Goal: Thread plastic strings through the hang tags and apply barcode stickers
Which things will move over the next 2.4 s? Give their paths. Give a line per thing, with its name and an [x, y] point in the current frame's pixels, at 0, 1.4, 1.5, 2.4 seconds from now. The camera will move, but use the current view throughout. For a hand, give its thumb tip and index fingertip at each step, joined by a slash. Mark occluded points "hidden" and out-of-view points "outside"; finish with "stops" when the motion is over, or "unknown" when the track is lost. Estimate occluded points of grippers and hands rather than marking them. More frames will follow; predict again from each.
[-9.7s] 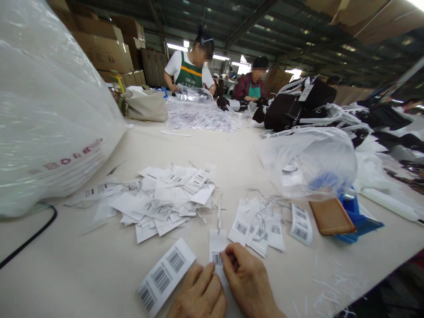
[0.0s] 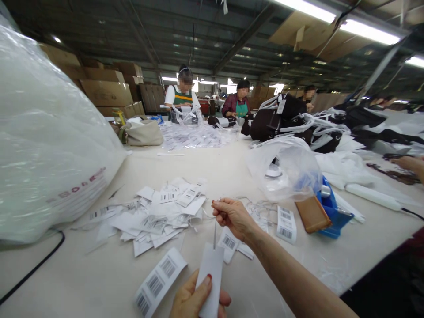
white hang tag with string: [210, 278] [205, 273] stops
right hand: [210, 200]/[217, 208] [202, 213]/[200, 218] [202, 213]/[201, 217] [213, 284]/[207, 293]

